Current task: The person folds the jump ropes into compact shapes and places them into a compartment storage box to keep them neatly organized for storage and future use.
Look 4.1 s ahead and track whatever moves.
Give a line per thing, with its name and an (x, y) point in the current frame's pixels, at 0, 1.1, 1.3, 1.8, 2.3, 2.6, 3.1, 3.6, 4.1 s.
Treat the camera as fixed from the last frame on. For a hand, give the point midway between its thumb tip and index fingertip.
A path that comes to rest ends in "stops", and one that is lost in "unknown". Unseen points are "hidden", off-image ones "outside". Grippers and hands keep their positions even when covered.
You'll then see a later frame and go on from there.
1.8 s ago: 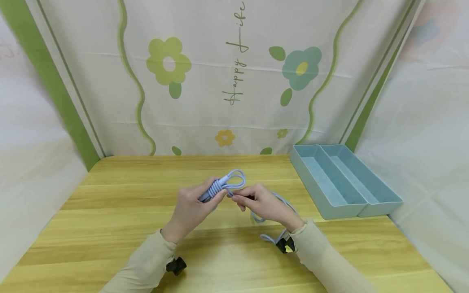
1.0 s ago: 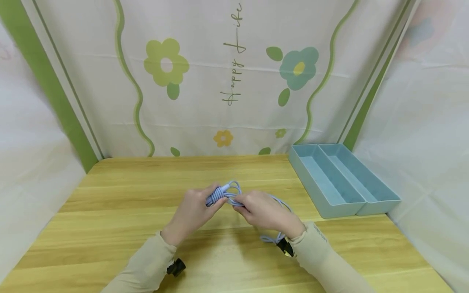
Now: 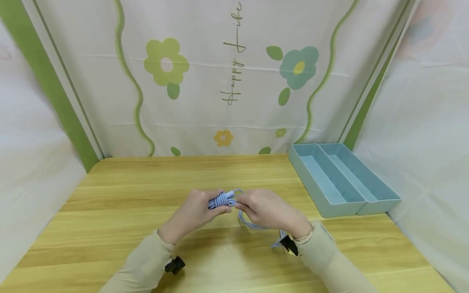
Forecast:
light blue jump rope: (222, 199) (228, 212) (228, 212) (228, 214) (230, 214) (232, 215) (231, 214) (233, 216) (226, 204)
left hand: (229, 208) (231, 216) (232, 215) (233, 217) (233, 218) (237, 218) (236, 215) (239, 214) (233, 205)
right hand: (238, 212) (236, 215) (234, 212) (236, 209) (238, 204) (239, 203) (238, 201) (239, 202) (240, 197)

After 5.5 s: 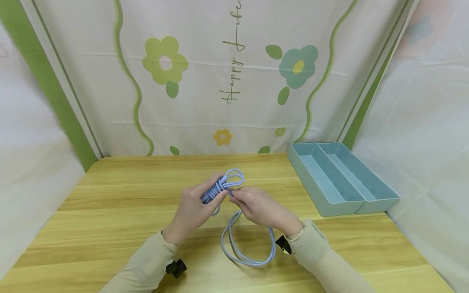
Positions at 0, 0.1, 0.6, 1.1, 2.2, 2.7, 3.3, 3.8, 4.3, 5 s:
light blue jump rope: (217, 188) (216, 188) (211, 185) (220, 193) (223, 206) (222, 207) (222, 207) (222, 206) (222, 204) (226, 207)
left hand: (223, 185) (224, 186) (220, 186) (226, 197) (229, 213) (227, 210) (228, 210) (225, 208) (226, 207) (233, 206)
right hand: (230, 203) (229, 202) (230, 199) (235, 205) (230, 215) (228, 216) (230, 216) (233, 205) (232, 195) (234, 194)

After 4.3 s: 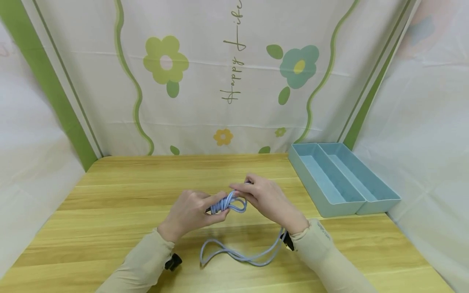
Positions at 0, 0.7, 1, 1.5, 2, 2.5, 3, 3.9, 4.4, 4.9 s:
light blue jump rope: (223, 204) (226, 207) (227, 208) (230, 212) (225, 203) (211, 186) (209, 183) (211, 184) (208, 182) (218, 185)
left hand: (226, 207) (233, 206) (235, 205) (237, 210) (233, 204) (220, 186) (217, 182) (218, 183) (215, 182) (222, 187)

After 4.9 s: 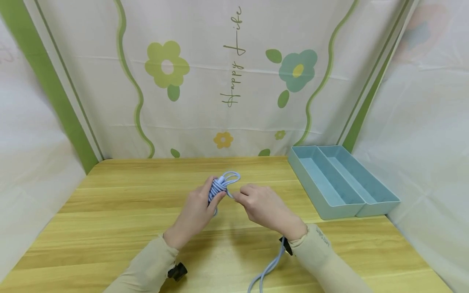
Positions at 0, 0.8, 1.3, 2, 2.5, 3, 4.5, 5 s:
light blue jump rope: (218, 187) (220, 200) (222, 207) (222, 206) (225, 212) (224, 212) (229, 209) (230, 208)
left hand: (222, 189) (226, 205) (226, 209) (225, 209) (229, 214) (230, 214) (235, 207) (235, 208)
right hand: (235, 200) (230, 215) (232, 212) (234, 206) (233, 202) (231, 198) (235, 195) (237, 194)

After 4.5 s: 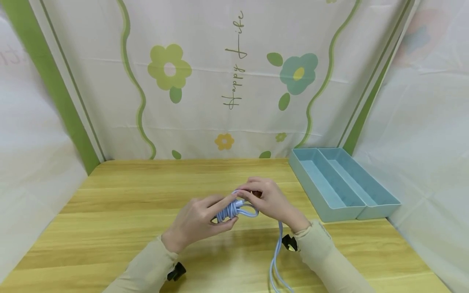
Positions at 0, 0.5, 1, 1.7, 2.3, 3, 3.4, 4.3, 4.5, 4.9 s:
light blue jump rope: (230, 210) (231, 210) (230, 208) (227, 202) (219, 193) (214, 189) (211, 187) (220, 196) (220, 199) (223, 205)
left hand: (236, 209) (236, 209) (234, 208) (232, 204) (225, 194) (220, 188) (218, 188) (225, 202) (227, 206) (226, 212)
right hand: (236, 196) (238, 196) (237, 194) (238, 195) (234, 199) (229, 208) (227, 206) (234, 215) (234, 215) (233, 220)

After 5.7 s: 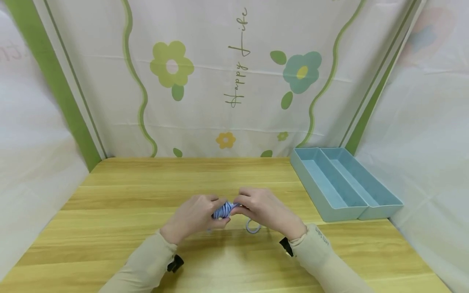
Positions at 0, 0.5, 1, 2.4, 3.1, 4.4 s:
light blue jump rope: (224, 210) (224, 211) (226, 213) (231, 214) (234, 214) (222, 192)
left hand: (227, 214) (228, 215) (230, 217) (236, 219) (241, 215) (226, 192)
right hand: (234, 213) (236, 208) (237, 206) (239, 196) (240, 200) (237, 203)

